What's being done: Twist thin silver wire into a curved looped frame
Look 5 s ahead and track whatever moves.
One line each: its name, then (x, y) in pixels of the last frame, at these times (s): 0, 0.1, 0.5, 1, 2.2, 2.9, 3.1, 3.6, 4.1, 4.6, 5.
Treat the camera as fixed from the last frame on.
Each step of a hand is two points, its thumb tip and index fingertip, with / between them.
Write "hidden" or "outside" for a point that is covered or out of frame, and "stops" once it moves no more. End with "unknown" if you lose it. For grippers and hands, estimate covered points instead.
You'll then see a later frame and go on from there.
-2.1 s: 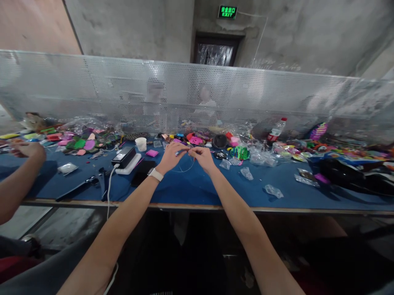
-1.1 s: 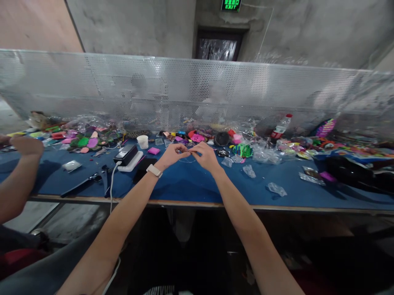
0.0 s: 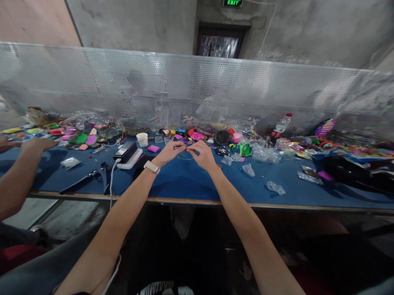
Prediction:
thin silver wire loop: (184, 154) (183, 155) (183, 159) (186, 159) (186, 159) (186, 155) (185, 156) (188, 158) (191, 165) stops
left hand: (187, 147)/(187, 150) (187, 145)/(187, 147) (188, 147)/(187, 148) (189, 150)/(187, 152) (184, 146)/(183, 148) (186, 144)/(182, 147) (184, 142)/(182, 145) (184, 147)/(183, 149) (153, 163)/(150, 154) stops
right hand: (186, 149)/(185, 151) (187, 148)/(186, 149) (187, 146)/(188, 149) (188, 148)/(188, 150) (190, 149)/(192, 138) (192, 145)/(192, 144) (191, 147)/(191, 145) (190, 148)/(192, 146) (193, 154)/(193, 153) (191, 154)/(192, 155) (189, 155)/(189, 152)

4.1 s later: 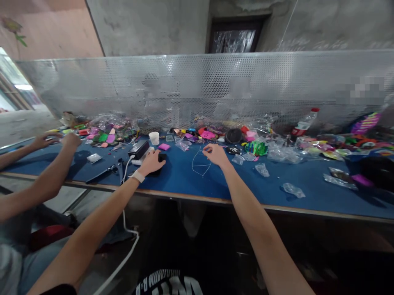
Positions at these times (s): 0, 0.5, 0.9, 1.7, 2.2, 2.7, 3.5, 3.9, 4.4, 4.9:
thin silver wire loop: (201, 163) (199, 163) (199, 162) (195, 159) (192, 158) (189, 157) (205, 167) stops
left hand: (164, 160)/(161, 152) (165, 162)/(161, 152) (164, 161)/(163, 153) (190, 145)/(192, 148) (187, 144)/(187, 149) (185, 144)/(184, 151) (189, 156)/(187, 158) (188, 155)/(188, 152) (191, 155)/(189, 152) (193, 150)/(191, 151)
right hand: (202, 152)/(202, 152) (201, 152)/(201, 153) (198, 153)/(199, 150) (197, 148)/(199, 151) (197, 146)/(197, 151) (194, 149)/(196, 155) (203, 154)/(203, 156) (201, 160)/(203, 160) (201, 158)/(201, 159) (203, 151)/(204, 154)

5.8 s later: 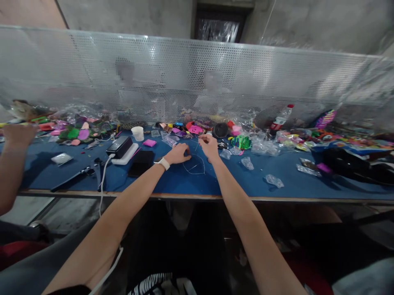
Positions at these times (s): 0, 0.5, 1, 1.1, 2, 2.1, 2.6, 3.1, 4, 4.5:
thin silver wire loop: (195, 162) (190, 147) (188, 148) (188, 147) (192, 142) (193, 143) (193, 148) (193, 147) (199, 147) (199, 149)
left hand: (190, 157)/(188, 154) (184, 141)/(179, 143) (185, 142)/(178, 142) (185, 141)/(178, 142) (186, 135)/(181, 140) (188, 139)/(183, 145) (191, 137)/(192, 133) (188, 131)/(187, 137) (194, 142)/(192, 145) (193, 142)/(194, 143)
right hand: (199, 139)/(198, 138) (196, 143)/(197, 143) (192, 147)/(198, 142) (192, 147)/(197, 142) (199, 134)/(200, 137) (200, 134)/(200, 138) (195, 137)/(197, 140) (200, 130)/(202, 129) (206, 127)/(207, 130) (204, 129)/(205, 132)

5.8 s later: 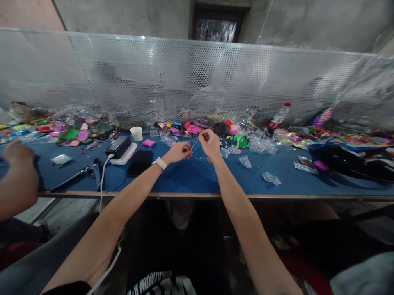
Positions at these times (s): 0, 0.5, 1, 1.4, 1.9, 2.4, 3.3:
left hand: (192, 152)/(190, 152) (193, 152)/(189, 153) (194, 149)/(192, 143) (195, 148)/(190, 151) stops
right hand: (199, 134)/(200, 136) (197, 135)/(199, 136) (193, 137)/(194, 138) (191, 140)/(191, 140) stops

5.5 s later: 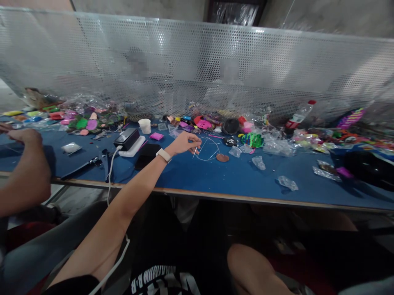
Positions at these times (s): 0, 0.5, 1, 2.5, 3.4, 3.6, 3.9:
thin silver wire loop: (207, 149) (207, 150) (206, 149) (206, 157) (205, 155) stops

